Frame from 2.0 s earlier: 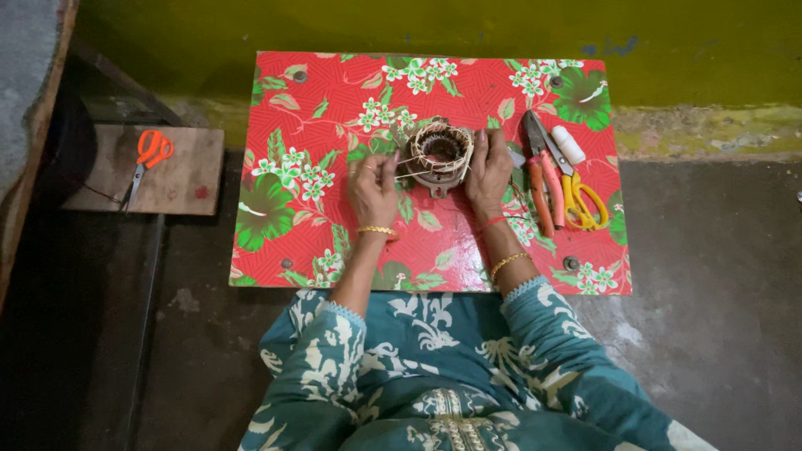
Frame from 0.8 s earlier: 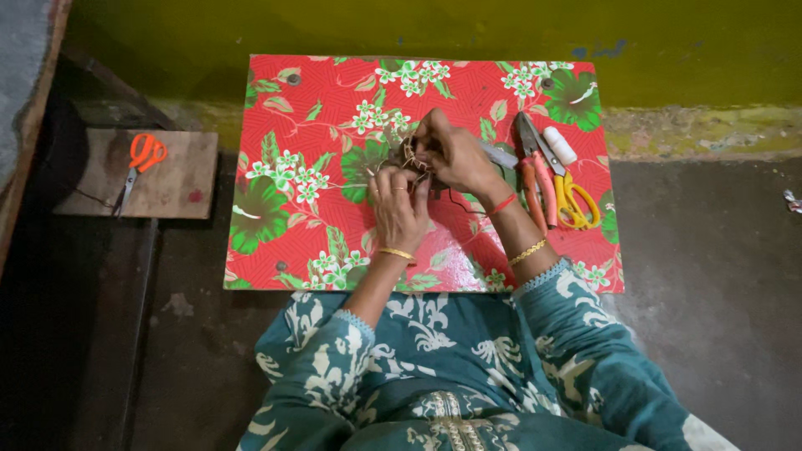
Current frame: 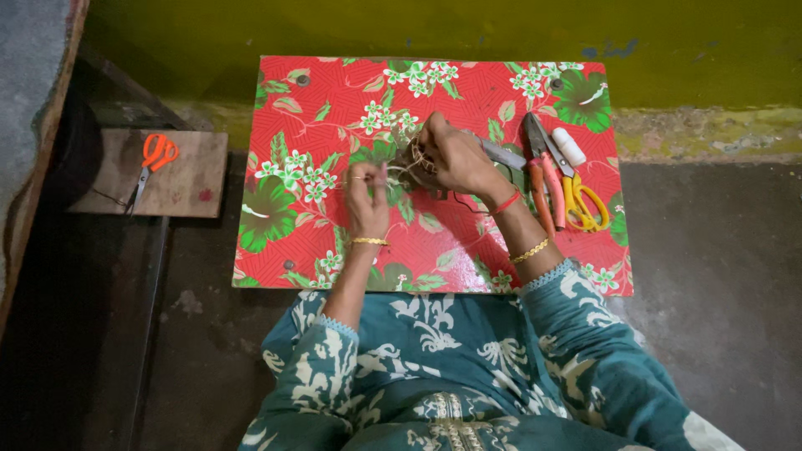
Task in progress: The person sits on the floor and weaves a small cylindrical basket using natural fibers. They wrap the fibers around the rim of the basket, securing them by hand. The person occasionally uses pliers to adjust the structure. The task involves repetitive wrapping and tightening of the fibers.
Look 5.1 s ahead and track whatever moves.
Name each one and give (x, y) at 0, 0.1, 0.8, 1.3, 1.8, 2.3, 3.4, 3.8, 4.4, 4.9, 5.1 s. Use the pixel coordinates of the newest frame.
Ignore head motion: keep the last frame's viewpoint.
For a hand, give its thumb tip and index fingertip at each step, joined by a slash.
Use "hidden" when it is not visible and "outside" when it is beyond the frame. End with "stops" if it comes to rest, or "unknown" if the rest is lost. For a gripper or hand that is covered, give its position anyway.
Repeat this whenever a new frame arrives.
round metal stator with basket-like laced coils: (430, 165) (429, 165) (430, 160) (432, 163) (433, 161) (438, 157) (444, 154) stops
cream binding string: (401, 167) (399, 168) (410, 162) (417, 153) (421, 147) (427, 145) (580, 76) (420, 169) (403, 172) (436, 150) (446, 149)
left hand: (383, 169)/(377, 175) (376, 165)/(372, 173) (398, 131)/(374, 128) (410, 141)/(386, 130) (410, 138)/(388, 136) stops
right hand: (429, 152)/(431, 136) (432, 148)/(431, 132) (428, 147)/(431, 134) (430, 151)/(434, 131) (427, 155)/(433, 120) (456, 127)/(452, 111) (646, 74)/(640, 71) (506, 100)/(537, 77) (450, 190)/(438, 156) (456, 139)/(462, 138) (477, 114)/(479, 118)

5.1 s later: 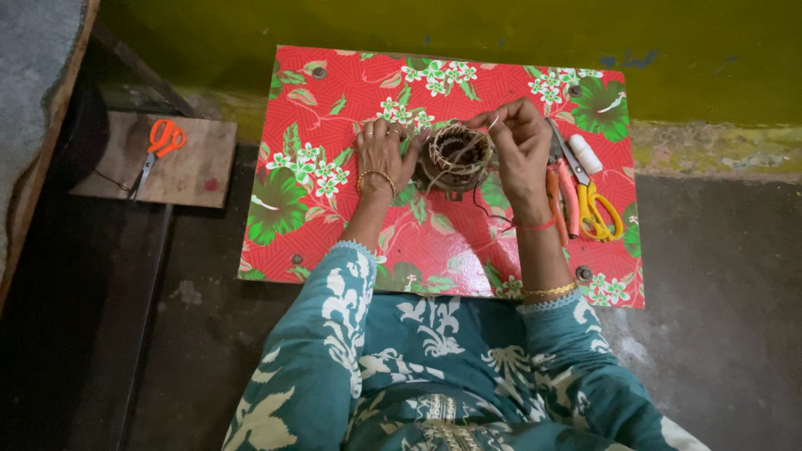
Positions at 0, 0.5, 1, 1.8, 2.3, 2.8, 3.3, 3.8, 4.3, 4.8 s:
cream binding string: (461, 152) (520, 162) (487, 193) (458, 165) (459, 163) (459, 163) (460, 163) (459, 163) (455, 163) (421, 160)
left hand: (425, 134)/(403, 136) (420, 131)/(398, 125) (442, 164)/(430, 164) (435, 160)/(427, 163) (428, 150)/(422, 155) (429, 165)/(421, 171) (432, 163)/(423, 170) (425, 160)/(419, 168) (432, 167)/(419, 173) (407, 162)/(411, 172)
right hand: (494, 119)/(496, 122) (610, 93)/(613, 83) (511, 131)/(498, 137) (504, 133)/(498, 149) (503, 134)/(497, 150) (504, 133)/(499, 150) (504, 134)/(501, 151) (504, 134)/(501, 150) stops

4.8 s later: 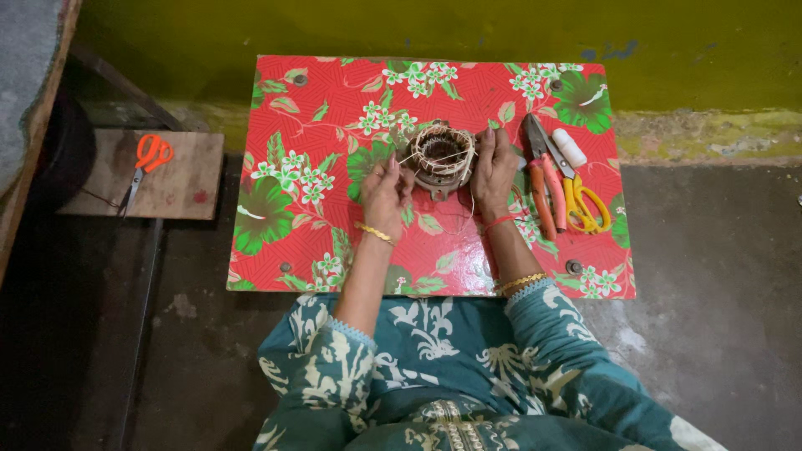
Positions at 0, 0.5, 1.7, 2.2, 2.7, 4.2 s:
cream binding string: (409, 159) (384, 165) (358, 169) (415, 160) stops
left hand: (394, 161)/(399, 171) (341, 156)/(354, 174) (263, 154)/(256, 166) (416, 158)/(384, 132) (412, 174)/(404, 166) (379, 137)/(373, 151)
right hand: (490, 130)/(483, 143) (496, 129)/(484, 143) (491, 128)/(480, 142) (490, 129)/(479, 142) (490, 127)/(480, 139) (464, 126)/(473, 117)

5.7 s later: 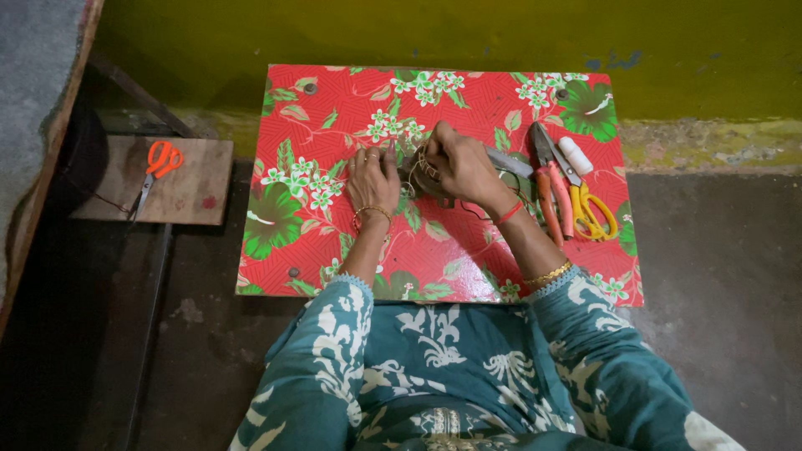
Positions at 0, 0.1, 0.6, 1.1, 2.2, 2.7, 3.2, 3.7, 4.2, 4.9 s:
round metal stator with basket-like laced coils: (435, 172) (434, 171) (436, 171) (446, 165) stops
cream binding string: (415, 168) (414, 168) (423, 158) (430, 157) (631, 93) (455, 159) (482, 133) (483, 132) (486, 131) (485, 112)
left hand: (389, 153)/(381, 158) (390, 151)/(381, 158) (390, 151)/(381, 159) (391, 149)/(380, 159) (393, 148)/(384, 158) (395, 145)/(383, 156) (424, 175)/(419, 174) (422, 175)/(418, 175) (426, 171)/(421, 177) (408, 172)/(404, 173)
right hand: (439, 157)/(439, 148) (440, 156)/(438, 147) (440, 150)/(444, 131) (446, 138)/(455, 126) (723, 87)/(704, 91) (525, 109)/(548, 95) (482, 164)/(491, 150) (482, 162)/(489, 152) (483, 160)/(489, 153) (480, 157)/(493, 140)

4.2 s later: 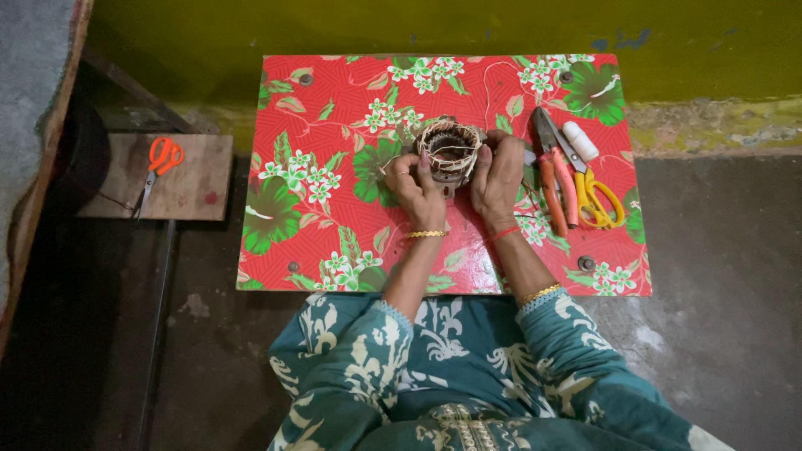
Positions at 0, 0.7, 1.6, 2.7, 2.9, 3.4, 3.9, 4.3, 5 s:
cream binding string: (485, 115) (484, 95) (484, 95) (486, 110) stops
left hand: (425, 158)/(420, 164) (406, 159)/(402, 161) (421, 157)/(411, 155) (412, 158)/(407, 161) (418, 158)/(412, 158) (419, 151)/(413, 156) (415, 148)/(409, 153) (421, 155)/(413, 158) (416, 147)/(412, 151)
right hand: (483, 146)/(489, 139) (479, 143)/(493, 125) (447, 145)/(443, 141) (499, 136)/(499, 136) stops

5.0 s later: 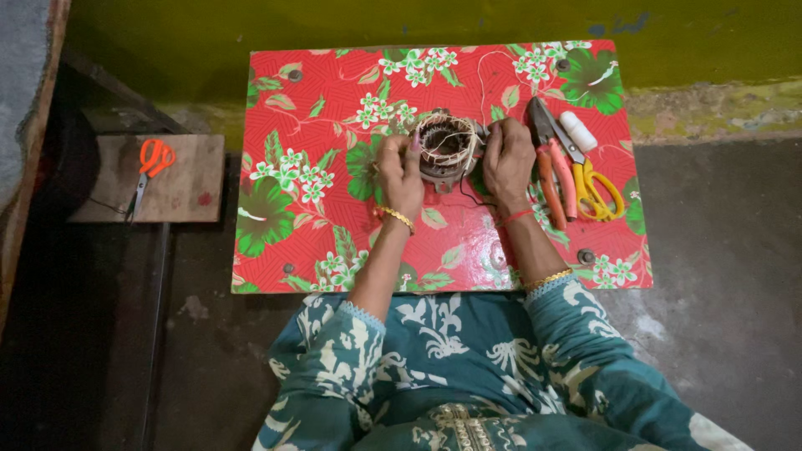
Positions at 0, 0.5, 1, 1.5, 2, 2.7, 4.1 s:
cream binding string: (482, 104) (483, 105) (483, 105) (482, 105) (482, 106) (482, 105) (480, 81)
left hand: (413, 144)/(410, 147) (428, 171)/(420, 168) (425, 170)/(421, 164) (422, 169)/(420, 162) (427, 169)/(423, 164) (428, 158)/(423, 163) (405, 149)/(399, 133)
right hand: (496, 126)/(496, 131) (498, 128)/(499, 132) (497, 128)/(497, 134) (496, 129)/(497, 134) (496, 128)/(497, 135) (498, 129)/(499, 138) (437, 146)/(440, 137)

